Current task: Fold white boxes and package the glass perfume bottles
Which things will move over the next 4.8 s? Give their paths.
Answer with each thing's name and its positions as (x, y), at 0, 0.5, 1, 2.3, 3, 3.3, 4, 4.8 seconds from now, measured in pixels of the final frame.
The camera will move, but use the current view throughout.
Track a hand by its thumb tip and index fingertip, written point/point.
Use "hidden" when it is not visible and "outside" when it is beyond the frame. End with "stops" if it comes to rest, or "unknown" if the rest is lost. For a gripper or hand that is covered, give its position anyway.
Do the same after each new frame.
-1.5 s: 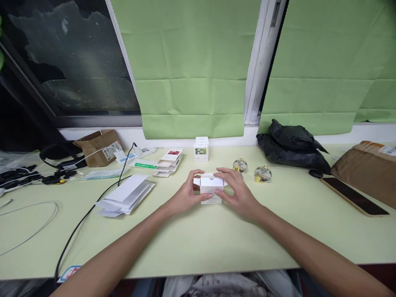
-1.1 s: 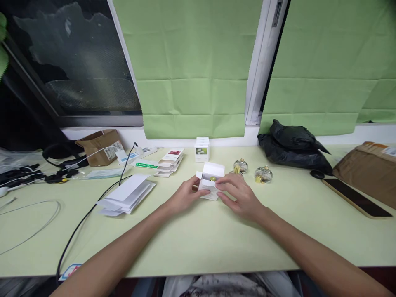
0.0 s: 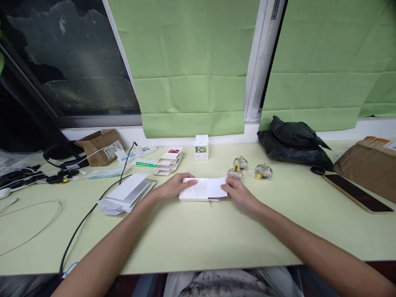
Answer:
white perfume carton with red flower picture: (194, 190) (186, 186) (174, 176) (221, 173) (211, 168) (216, 164) (212, 163) (217, 185)
left hand: (198, 182)/(197, 184) (189, 177)/(187, 180) (174, 165)/(172, 165) (211, 185)/(209, 170) (199, 179)/(203, 167) (209, 185)/(204, 163) (208, 177)/(204, 166) (210, 180)/(215, 179)
right hand: (220, 185)/(227, 191) (226, 185)/(230, 190) (226, 183)/(230, 189) (227, 169)/(229, 171) (216, 185)/(229, 168) (219, 183)/(224, 167) (226, 182)/(222, 163) (223, 175)/(218, 178)

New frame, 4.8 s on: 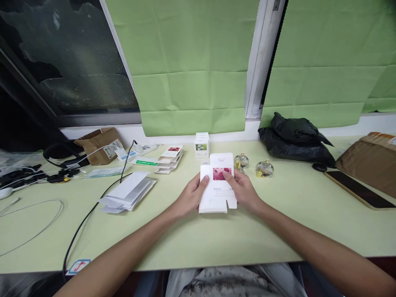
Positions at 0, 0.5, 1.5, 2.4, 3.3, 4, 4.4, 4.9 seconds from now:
white perfume carton with red flower picture: (218, 183) (218, 189) (217, 192) (214, 173) (210, 169) (209, 169) (214, 165) (213, 163)
left hand: (210, 178)/(215, 176) (207, 174)/(212, 176) (208, 179)/(206, 190) (210, 181)/(213, 181) (206, 176)/(208, 179) (206, 176)/(208, 176) (209, 180)/(212, 182) (210, 182)/(211, 179)
right hand: (224, 172)/(219, 176) (225, 171)/(221, 178) (223, 181)/(217, 179) (223, 179)/(218, 173) stops

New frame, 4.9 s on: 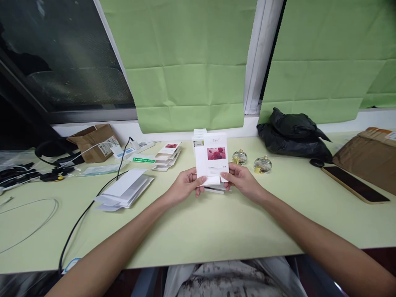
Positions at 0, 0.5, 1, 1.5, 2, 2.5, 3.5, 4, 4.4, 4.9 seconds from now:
white perfume carton with red flower picture: (212, 159) (213, 160) (213, 159) (212, 161) (214, 160) (215, 161) (167, 142) (177, 151) (176, 154) (175, 149)
left hand: (209, 179)/(210, 176) (209, 178)/(206, 175) (203, 173)/(204, 176) (204, 174)/(195, 183) (204, 173)/(197, 182) (204, 175)/(201, 169) (167, 141)/(161, 142) (182, 153)/(174, 152) (182, 159)/(175, 155) (180, 154)/(174, 150)
right hand: (221, 174)/(219, 173) (221, 174)/(221, 172) (222, 172)/(220, 170) (220, 174)/(220, 173) (213, 185)/(219, 167) (213, 184)/(218, 170) (216, 181)/(212, 176) (216, 181)/(213, 176) (216, 181)/(212, 178) (217, 184)/(213, 181)

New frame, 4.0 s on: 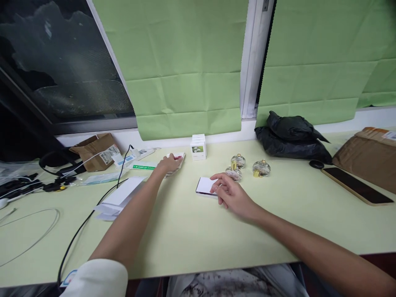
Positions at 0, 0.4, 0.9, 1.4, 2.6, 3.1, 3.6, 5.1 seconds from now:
white perfume carton with red flower picture: (175, 158) (175, 161) (173, 156) (166, 154) stops
white folded cardboard insert: (207, 186) (207, 186) (207, 186) (207, 186) (202, 179) (203, 180) (206, 183) (208, 186)
round glass perfume bottle with pink label: hidden hidden hidden hidden (201, 194) (201, 193) (200, 187) (213, 196)
gold perfume bottle cap: hidden hidden hidden hidden (213, 190) (214, 190) (212, 190) (227, 199)
left hand: (182, 159)/(174, 159) (182, 165)/(175, 161) (179, 160)/(173, 156) (180, 154)/(174, 152) (192, 172)/(191, 162) (206, 205)/(208, 187) (199, 197)/(204, 178) (202, 189)/(198, 173)
right hand: (214, 186)/(211, 182) (215, 187)/(211, 184) (216, 190)/(212, 187) (218, 189)/(213, 185) (217, 192)/(209, 187) (217, 198)/(209, 189) (214, 197)/(208, 187) (220, 205)/(213, 187)

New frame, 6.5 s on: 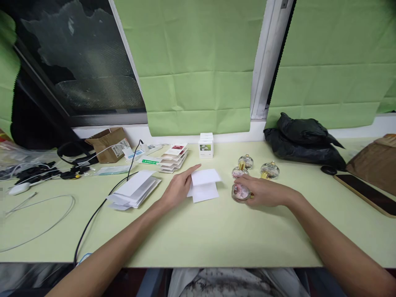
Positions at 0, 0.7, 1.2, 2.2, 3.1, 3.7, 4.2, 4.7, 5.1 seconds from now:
white folded cardboard insert: (204, 183) (206, 187) (205, 193) (132, 185) (147, 189) (148, 186) (148, 183) (142, 182) (142, 182)
left hand: (192, 176)/(200, 167) (191, 195)/(200, 192) (202, 191)/(209, 188) (131, 176)/(125, 178) (154, 197)/(148, 190) (154, 191)/(141, 188) (156, 188)/(142, 181) (155, 186)/(141, 173) unknown
right hand: (249, 201)/(235, 187) (215, 185)/(214, 184) (216, 189)/(217, 182) (216, 191)/(212, 188) (217, 196)/(211, 195) (215, 199)/(209, 198) (214, 201)/(208, 199) (214, 201)/(209, 199) (218, 194)/(214, 191)

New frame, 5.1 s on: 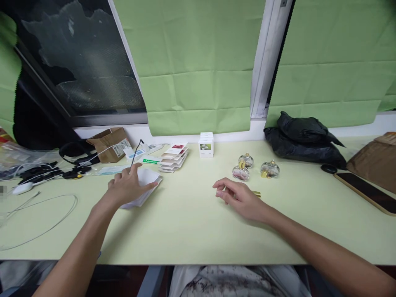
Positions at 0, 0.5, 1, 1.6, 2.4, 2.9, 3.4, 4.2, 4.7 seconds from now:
round glass perfume bottle with pink label: (241, 190) (241, 190) (237, 189) (230, 188) (222, 186) stops
gold perfume bottle cap: (257, 194) (257, 194) (251, 189) (233, 177) (245, 188) (244, 194) (244, 194) (244, 194) hidden
right hand: (219, 192)/(214, 190) (243, 180)/(249, 182) (253, 197)/(254, 194) (232, 182)/(230, 183) (252, 192)/(244, 190) (232, 178)/(231, 174) (227, 177)/(226, 181) (227, 178)/(227, 181) (229, 179)/(227, 183)

